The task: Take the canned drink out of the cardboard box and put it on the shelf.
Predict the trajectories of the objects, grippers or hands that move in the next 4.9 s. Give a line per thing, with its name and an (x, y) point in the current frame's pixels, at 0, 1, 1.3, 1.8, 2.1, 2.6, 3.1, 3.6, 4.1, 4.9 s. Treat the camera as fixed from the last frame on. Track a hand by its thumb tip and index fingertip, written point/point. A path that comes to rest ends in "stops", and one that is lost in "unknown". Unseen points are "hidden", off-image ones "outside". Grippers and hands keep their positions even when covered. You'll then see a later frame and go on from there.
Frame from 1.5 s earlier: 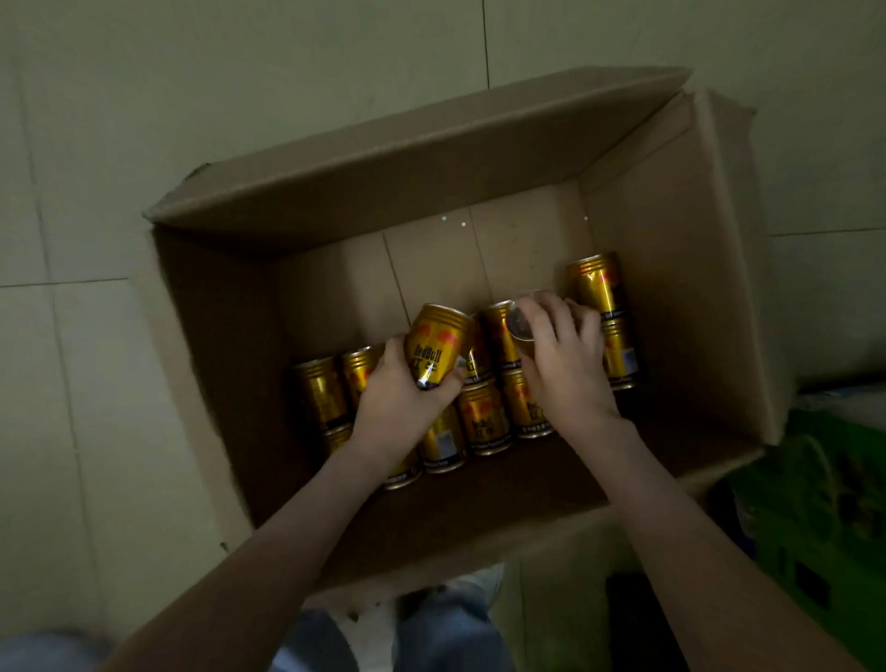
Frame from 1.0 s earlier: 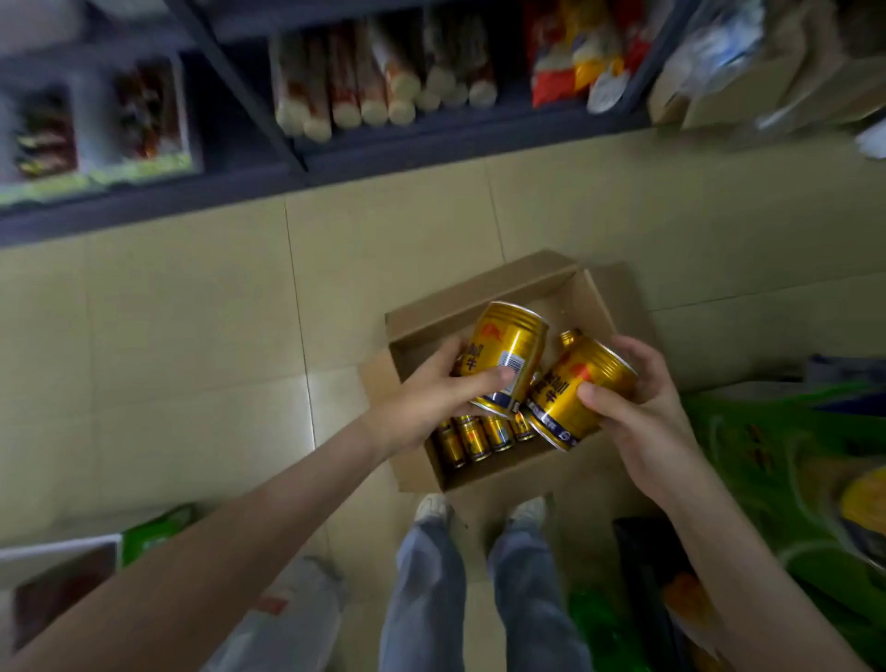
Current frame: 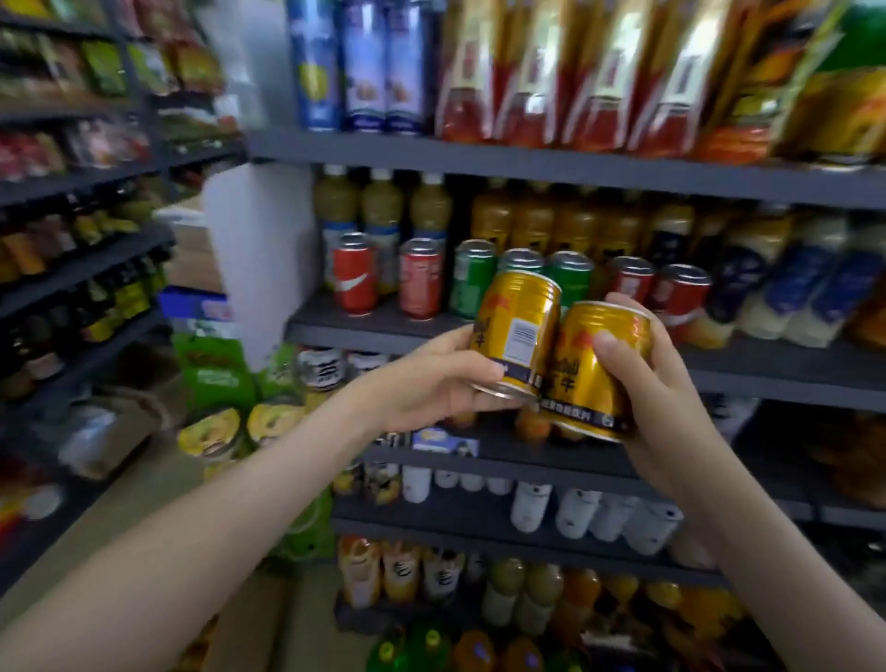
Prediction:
gold Red Bull can: (515, 334) outside outside outside outside outside outside outside outside outside
gold Red Bull can: (595, 370) outside outside outside outside outside outside outside outside outside
left hand: (504, 390)/(526, 352) outside outside/(877, 63) outside outside outside outside (881, 143)/outside outside outside
right hand: (599, 334)/(602, 292) outside outside outside outside outside outside outside outside outside

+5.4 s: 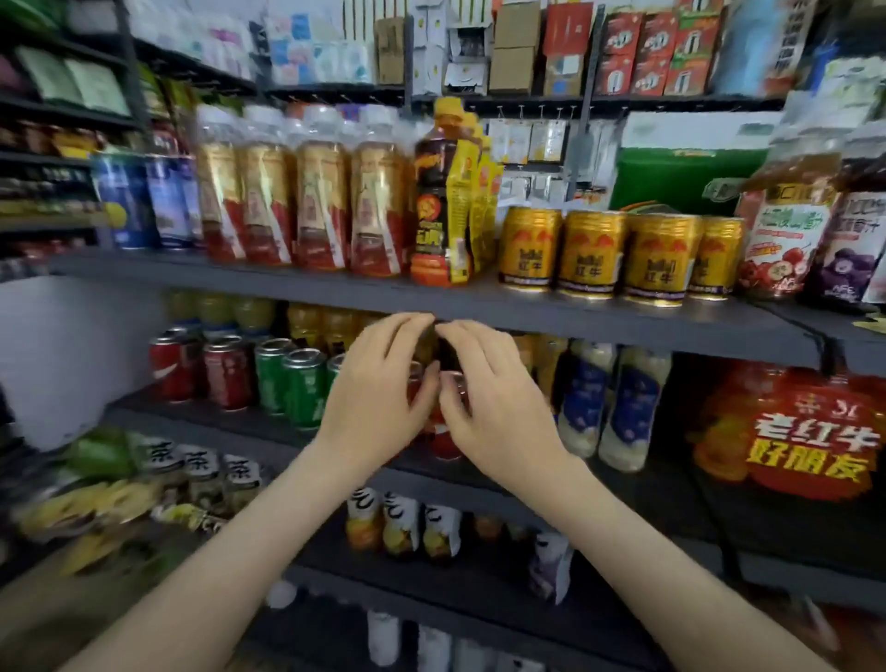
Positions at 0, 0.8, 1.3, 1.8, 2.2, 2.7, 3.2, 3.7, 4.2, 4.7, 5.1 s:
gold Red Bull can: hidden hidden outside outside outside outside outside outside outside outside (150, 493)
gold Red Bull can: hidden hidden outside outside outside outside outside outside outside outside (70, 564)
left hand: (435, 362)/(427, 320) outside outside outside outside outside outside outside outside outside (25, 524)/(163, 462)
right hand: (449, 370)/(444, 329) outside outside outside outside outside outside outside outside outside (8, 546)/(158, 448)

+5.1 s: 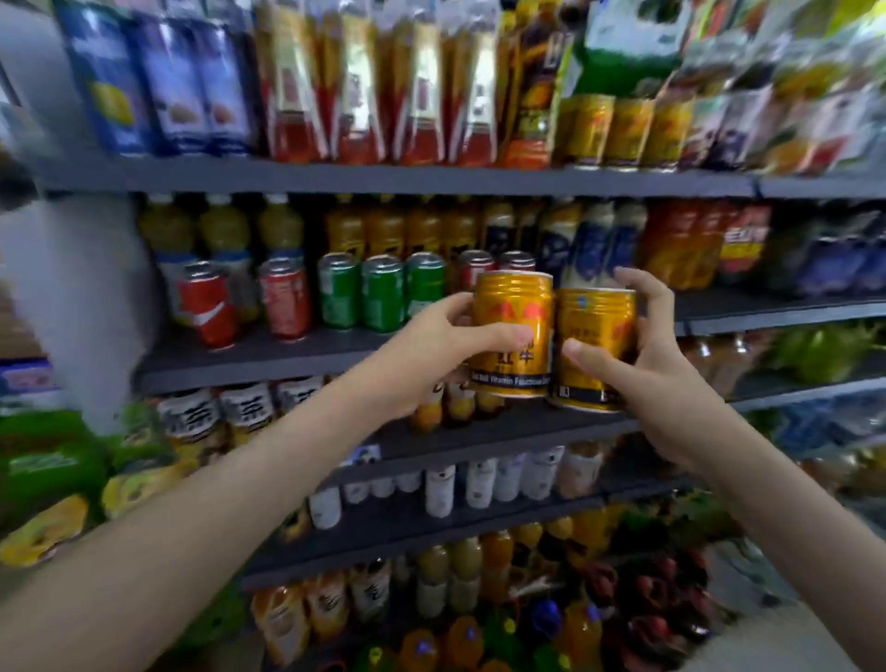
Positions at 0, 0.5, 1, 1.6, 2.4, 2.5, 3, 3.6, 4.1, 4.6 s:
gold Red Bull can: (511, 334) (708, 173) (703, 108) (688, 105) (692, 65) (682, 50) (595, 49) (568, 67) (583, 61) (583, 61)
gold Red Bull can: (595, 348) (799, 183) (782, 125) (702, 138) (703, 150) (703, 150) (703, 150) (703, 150) (703, 150) hidden
left hand: (538, 342)/(515, 309) (749, 163)/(722, 148) (750, 99)/(690, 81) (717, 105)/(665, 80) (711, 77)/(682, 42) (696, 62)/(677, 20) (578, 85)/(585, 42) (563, 94)/(557, 73) (569, 92)/(571, 64) (535, 312)/(517, 283)
right hand: (571, 344)/(609, 267) (800, 162)/(818, 121) (767, 112)/(813, 73) (703, 128)/(701, 100) (703, 64)/(693, 6) (695, 48)/outside (592, 41)/(587, 24) (569, 87)/(551, 30) (598, 44)/outside (579, 291)/(560, 253)

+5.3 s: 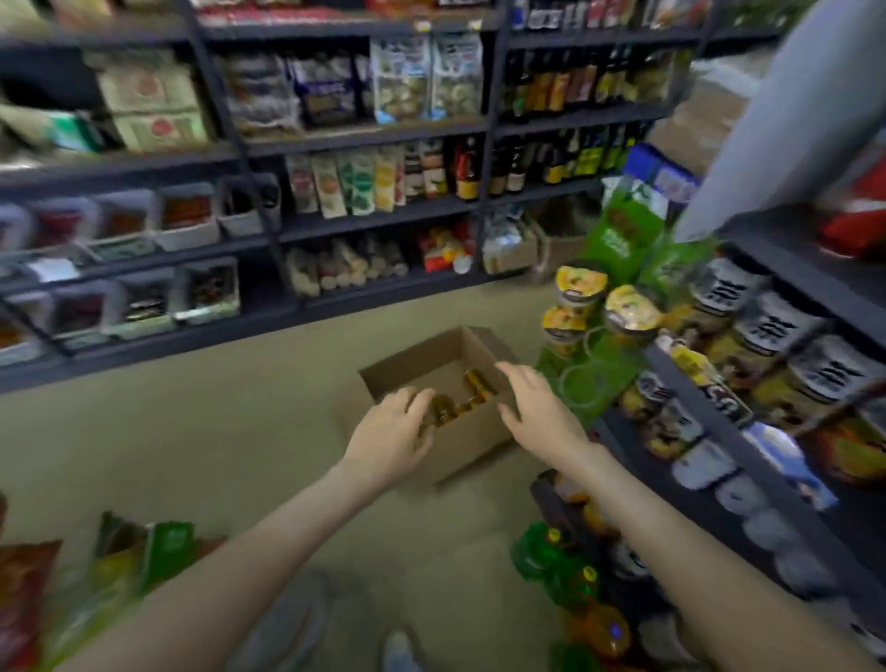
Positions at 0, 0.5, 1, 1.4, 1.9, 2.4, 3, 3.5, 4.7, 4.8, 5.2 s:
gold Red Bull can: hidden (440, 405) (440, 405) (440, 405) (426, 404) (425, 400) (420, 364) (420, 250) hidden hidden hidden
gold Red Bull can: (473, 380) (473, 380) (473, 380) (473, 380) (473, 380) (470, 379) (445, 364) (453, 266) hidden hidden hidden
left hand: (431, 428)/(430, 391) (388, 348)/(389, 329) (413, 382)/(407, 372) (442, 411)/(439, 396) (433, 411)/(430, 394) (435, 403)/(428, 389) (430, 367)/(422, 353) (424, 253)/(412, 235) unknown
right hand: (500, 397)/(498, 357) (464, 355)/(468, 331) (450, 381)/(447, 367) (461, 426)/(456, 404) (458, 420)/(449, 395) (462, 388)/(471, 368) (440, 367)/(449, 351) (434, 261)/(453, 249) unknown

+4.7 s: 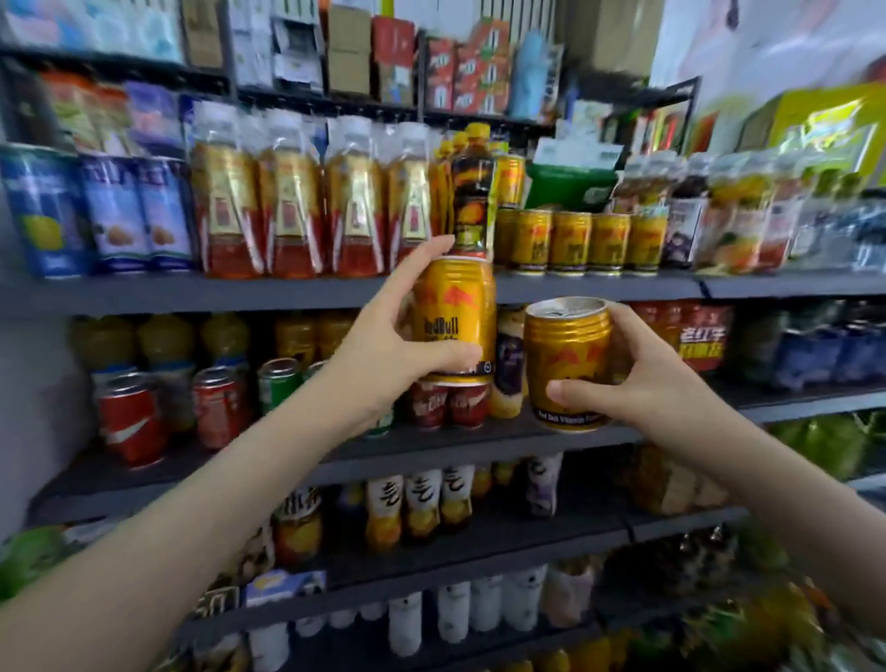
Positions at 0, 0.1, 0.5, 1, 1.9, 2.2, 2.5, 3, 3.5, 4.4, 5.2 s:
gold Red Bull can: (454, 320) (491, 271) (570, 154) (587, 160) (562, 170) (579, 169) (597, 169) (589, 184) (582, 186) (661, 191) hidden
gold Red Bull can: (569, 363) (607, 320) (648, 181) (575, 168) (532, 188) (565, 182) (565, 182) (565, 182) (565, 182) (565, 182) hidden
left hand: (482, 354)/(460, 236) (512, 303)/(497, 186) (584, 181)/(572, 85) (586, 177)/(579, 110) (562, 187)/(551, 127) (580, 188)/(575, 126) (595, 189)/(585, 121) (574, 225)/(562, 206) (571, 238)/(582, 214) (553, 364)/(535, 339) outside
right hand: (546, 388)/(566, 302) (590, 336)/(613, 259) (637, 186)/(656, 149) (572, 173)/(584, 154) (534, 194)/(539, 165) (577, 160)/(555, 143) (581, 172)/(570, 162) (577, 184)/(577, 178) (573, 206)/(563, 156) (574, 338)/(559, 300) outside

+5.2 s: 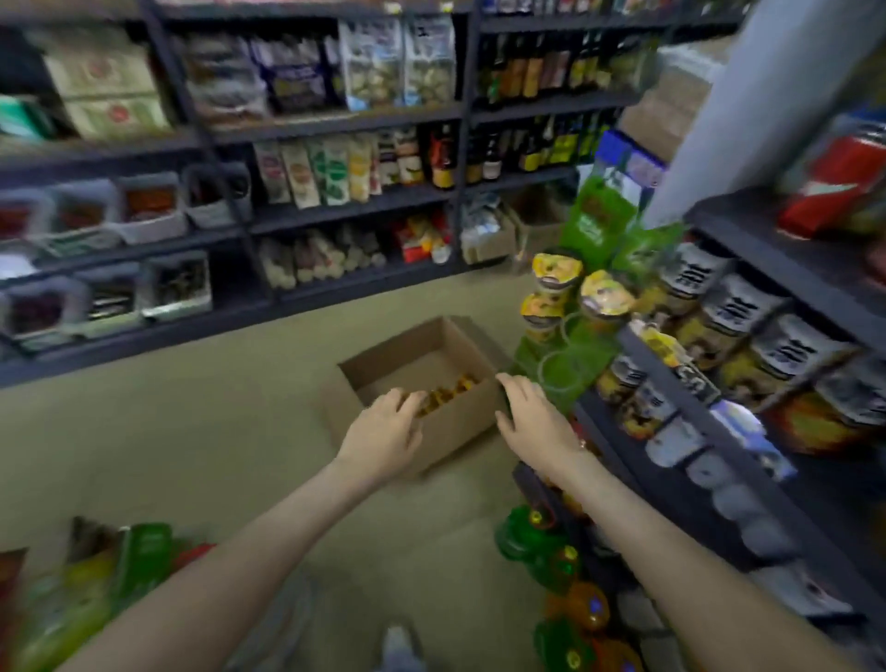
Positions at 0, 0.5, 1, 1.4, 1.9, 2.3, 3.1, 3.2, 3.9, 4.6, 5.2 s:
gold Red Bull can: hidden (439, 398) (439, 398) (436, 400) (430, 386) (409, 397) (397, 364) (395, 342) (489, 162) hidden hidden
gold Red Bull can: hidden (457, 395) (457, 395) (457, 395) (457, 395) (448, 383) (427, 358) (428, 344) (535, 181) hidden hidden
left hand: (418, 430)/(419, 399) (375, 348)/(375, 330) (397, 376)/(396, 365) (414, 406)/(414, 391) (440, 390)/(428, 389) (420, 393)/(406, 398) (406, 362)/(394, 364) (406, 338)/(394, 342) (486, 159)/(510, 161) unknown
right hand: (498, 405)/(500, 367) (458, 344)/(458, 322) (447, 368)/(434, 352) (448, 406)/(427, 387) (435, 396)/(425, 373) (454, 400)/(434, 384) (417, 362)/(430, 346) (415, 343)/(432, 332) (503, 149)/(542, 155) unknown

